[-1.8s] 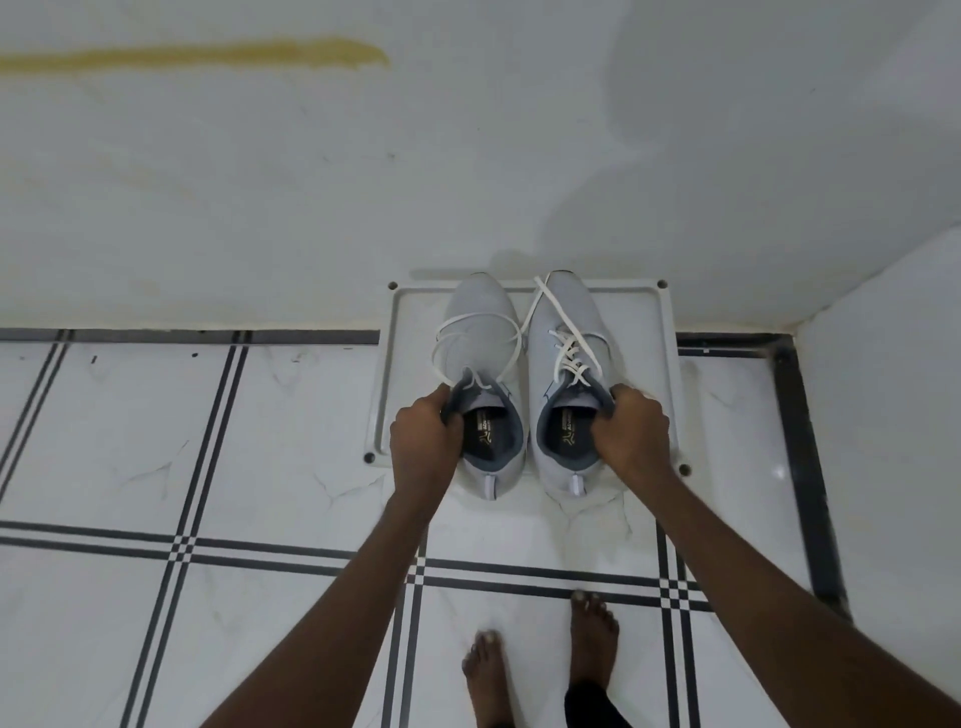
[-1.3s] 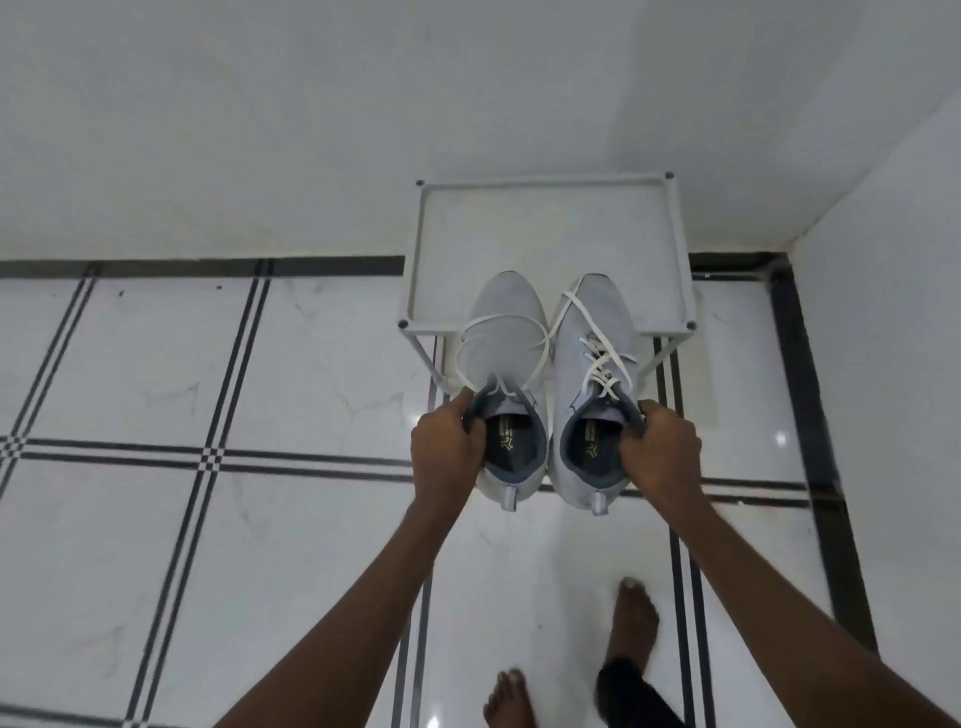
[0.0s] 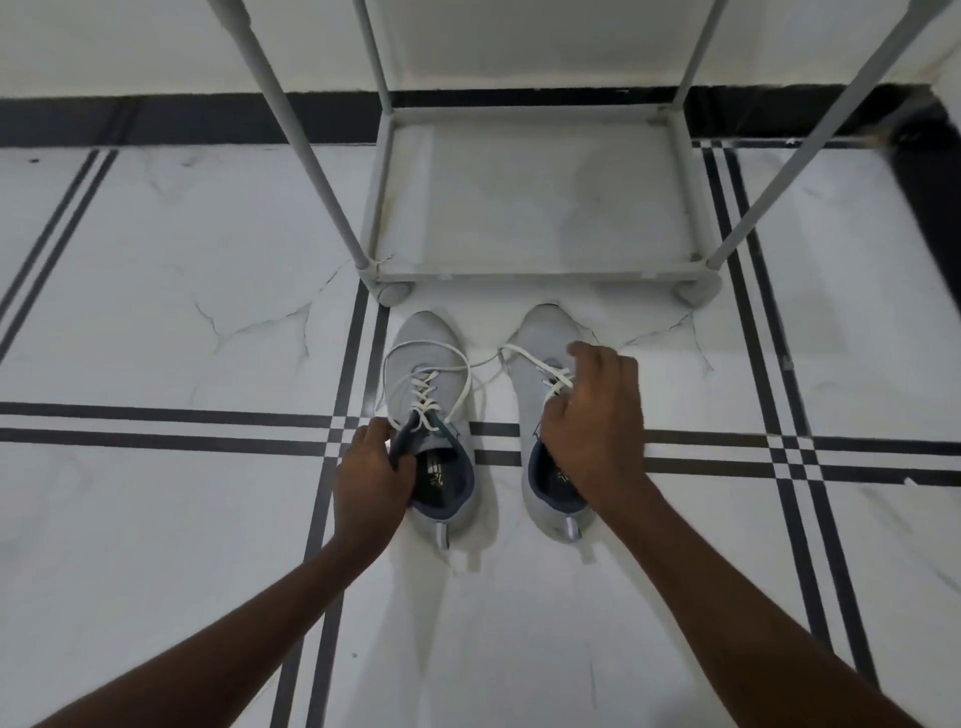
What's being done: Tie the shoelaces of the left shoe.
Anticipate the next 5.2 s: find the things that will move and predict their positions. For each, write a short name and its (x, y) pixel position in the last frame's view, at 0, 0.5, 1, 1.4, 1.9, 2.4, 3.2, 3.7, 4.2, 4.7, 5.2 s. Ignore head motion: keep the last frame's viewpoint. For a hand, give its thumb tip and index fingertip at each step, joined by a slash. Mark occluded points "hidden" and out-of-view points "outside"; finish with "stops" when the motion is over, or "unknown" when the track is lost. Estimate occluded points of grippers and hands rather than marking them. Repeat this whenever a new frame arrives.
grey sneaker with white laces: (429, 425) (398, 447) stops
left hand: (404, 456)/(399, 446) (391, 430)/(379, 418) (380, 455)/(368, 452) (346, 456)/(335, 482) (293, 434)/(287, 440) (407, 399)/(413, 391) (373, 401)/(383, 386) (377, 403)/(401, 380) (383, 402)/(398, 371) (319, 408)/(333, 401) (392, 447)/(377, 428)
right hand: (566, 398)/(576, 356) (447, 412)/(463, 409) (416, 423)/(438, 436) (447, 426)/(467, 443) (435, 399)/(464, 397) (401, 379)/(383, 363) (430, 442)/(452, 477) (393, 419)/(383, 422) (394, 428)/(379, 423) (450, 381)/(448, 379) (460, 427)/(466, 419)

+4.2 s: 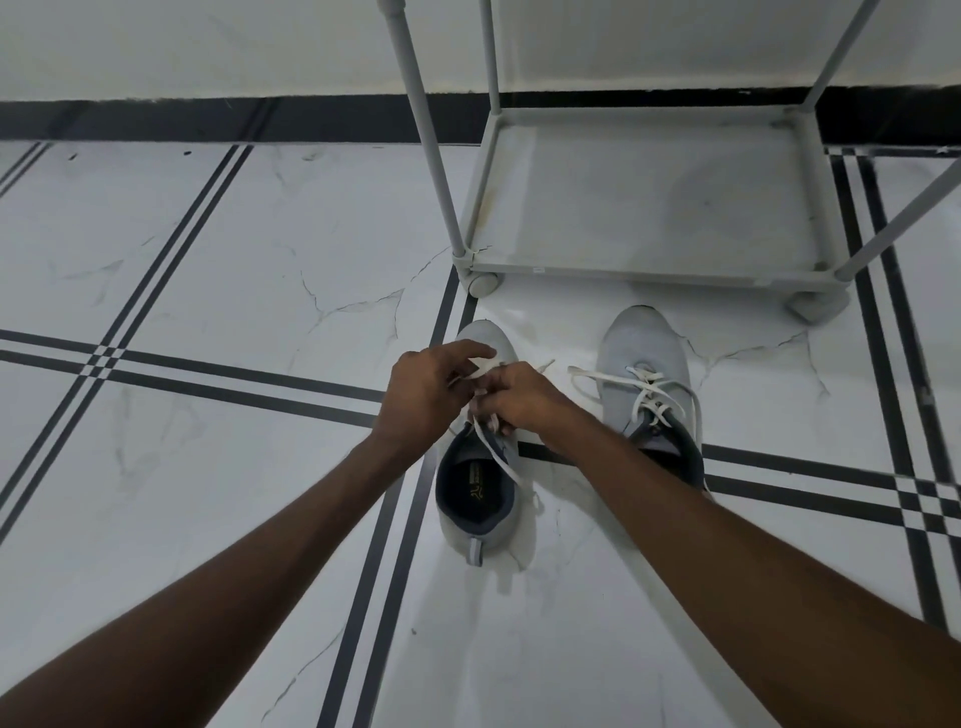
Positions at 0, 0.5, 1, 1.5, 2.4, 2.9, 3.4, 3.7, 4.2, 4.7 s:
left hand: (472, 381)/(489, 353) (410, 381)/(422, 376) (475, 428)/(460, 409) (461, 423)/(455, 423) (418, 371)/(426, 391) (461, 407)/(483, 387) (466, 389)/(480, 395) (463, 380)/(478, 396) (461, 407)/(457, 402) (455, 406)/(441, 415)
right hand: (477, 410)/(464, 403) (538, 371)/(535, 368) (543, 417)/(550, 411) (500, 413)/(510, 440) (495, 374)/(483, 391) (495, 392)/(463, 380) (471, 394)/(459, 378) (464, 393)/(464, 382) (491, 398)/(473, 387) (493, 405)/(502, 410)

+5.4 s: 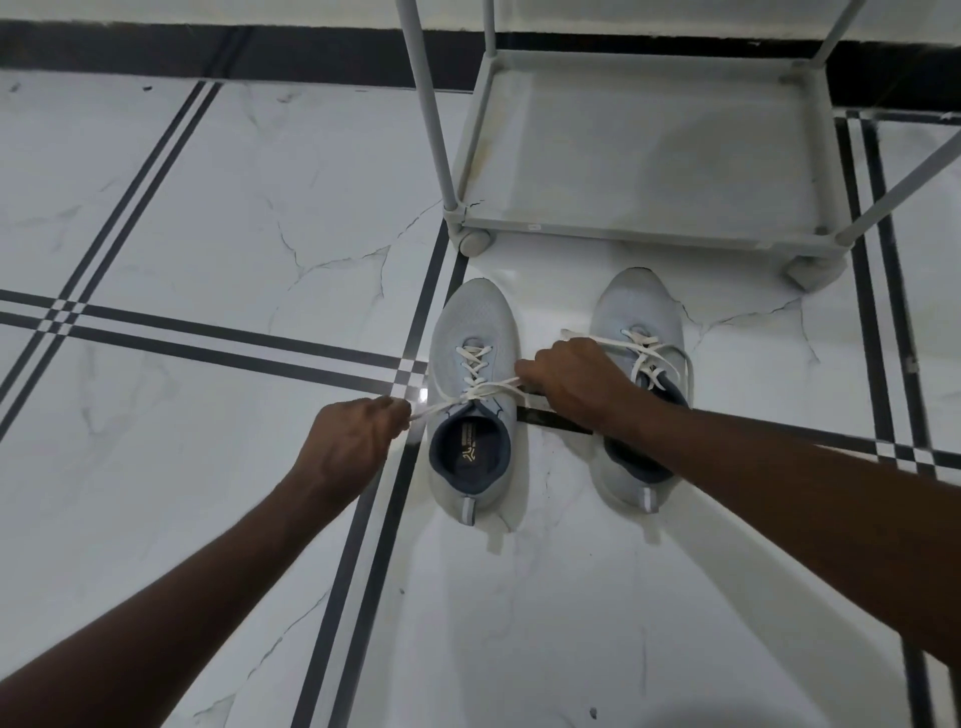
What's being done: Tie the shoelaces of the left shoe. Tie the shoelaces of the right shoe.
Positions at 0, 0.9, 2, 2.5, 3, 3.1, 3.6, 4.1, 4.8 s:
grey sneaker with white laces: (473, 396) (473, 399) (491, 409) stops
left hand: (393, 418)/(393, 435) (457, 393)/(437, 389) (616, 376)/(618, 348) (622, 348)/(626, 347) (638, 335)/(630, 339) (654, 329)/(648, 329) (677, 275)/(688, 256) (600, 380)/(628, 365) (613, 394)/(623, 359)
right hand: (545, 388)/(546, 388) (496, 389)/(479, 370) (684, 396)/(675, 380) (678, 390)/(661, 366) (680, 332)/(684, 342) (682, 326)/(682, 336) (694, 331)/(680, 344) (706, 403)/(728, 361) (666, 390)/(699, 405)

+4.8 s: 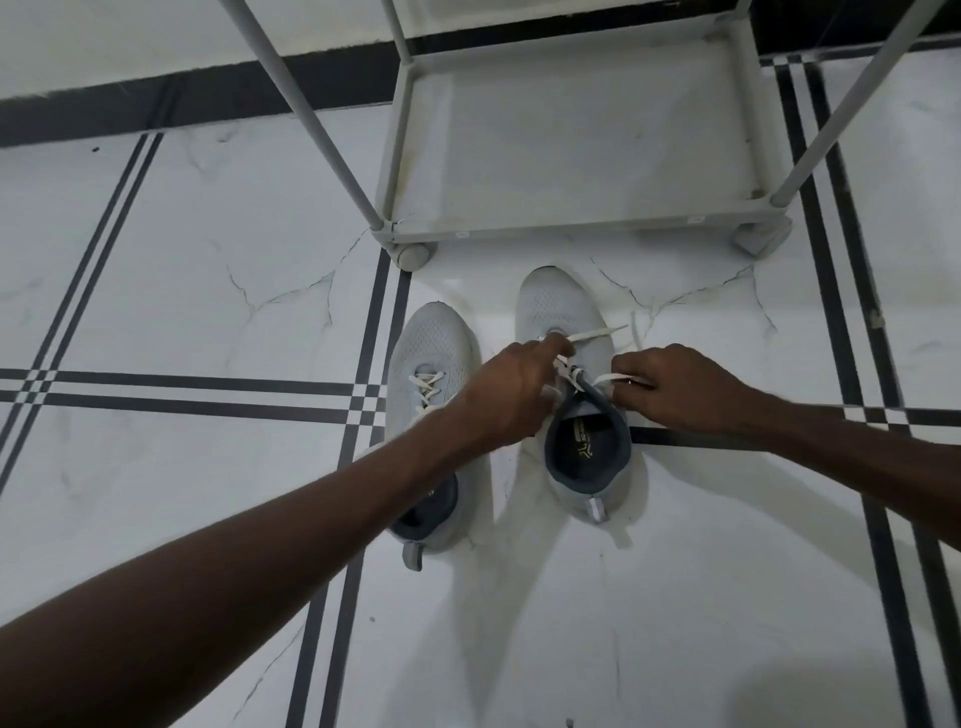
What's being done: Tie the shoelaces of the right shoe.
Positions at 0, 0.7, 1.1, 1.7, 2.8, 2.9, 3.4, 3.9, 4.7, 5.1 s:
grey sneaker with white laces: (574, 392) (582, 399) (590, 399) (591, 400) (584, 397) (585, 399) (584, 395) (585, 397) (587, 400) (592, 403)
left hand: (549, 397)/(557, 358) (521, 395)/(510, 419) (540, 314)/(540, 318) (595, 327)/(598, 325) (563, 327)/(570, 300) (566, 327)/(573, 303) (535, 352)/(518, 329) (561, 389)/(543, 390) (517, 411)/(515, 431) (548, 321)/(555, 336)
right hand: (604, 385)/(638, 397) (646, 390)/(667, 416) (641, 349)/(655, 354) (631, 308)/(614, 325) (614, 321)/(601, 332) (610, 332)/(589, 342) (671, 321)/(692, 342) (616, 372)/(621, 387) (634, 381)/(666, 406) (642, 349)/(629, 364)

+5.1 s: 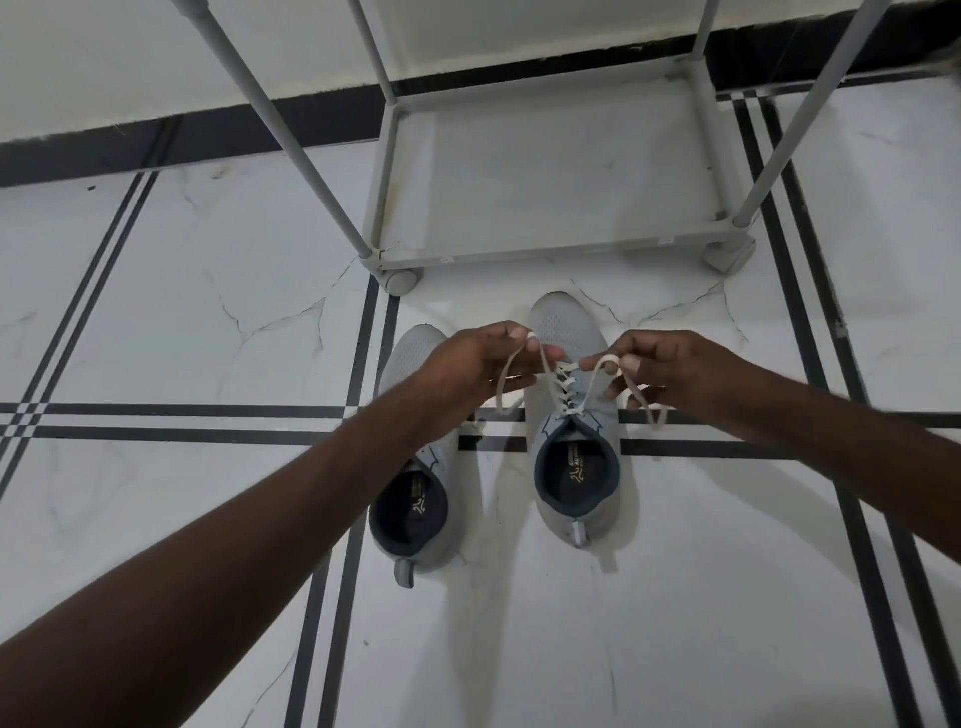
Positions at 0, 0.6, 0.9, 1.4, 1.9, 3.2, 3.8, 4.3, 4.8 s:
grey sneaker with white laces: (416, 449) (416, 449) (416, 449) (416, 449) (416, 449) (416, 449) (416, 449) (416, 449) (439, 449)
grey sneaker with white laces: (572, 416) (570, 418) (572, 418) (572, 415) (570, 413) (575, 421) (576, 428) (570, 425) (535, 429)
left hand: (528, 339)/(534, 353) (565, 376)/(568, 369) (573, 365)/(584, 381) (579, 390)/(569, 389) (541, 390)/(529, 396) (560, 429)/(538, 392) (558, 433)/(542, 436) (413, 402)/(400, 368) (426, 500)/(407, 454)
right hand: (617, 363)/(606, 378) (585, 372)/(561, 356) (579, 374)/(565, 359) (593, 379)/(582, 373) (605, 381)/(615, 393) (604, 414)/(582, 379) (597, 431)/(604, 420) (592, 429)/(625, 383) (552, 479)/(568, 437)

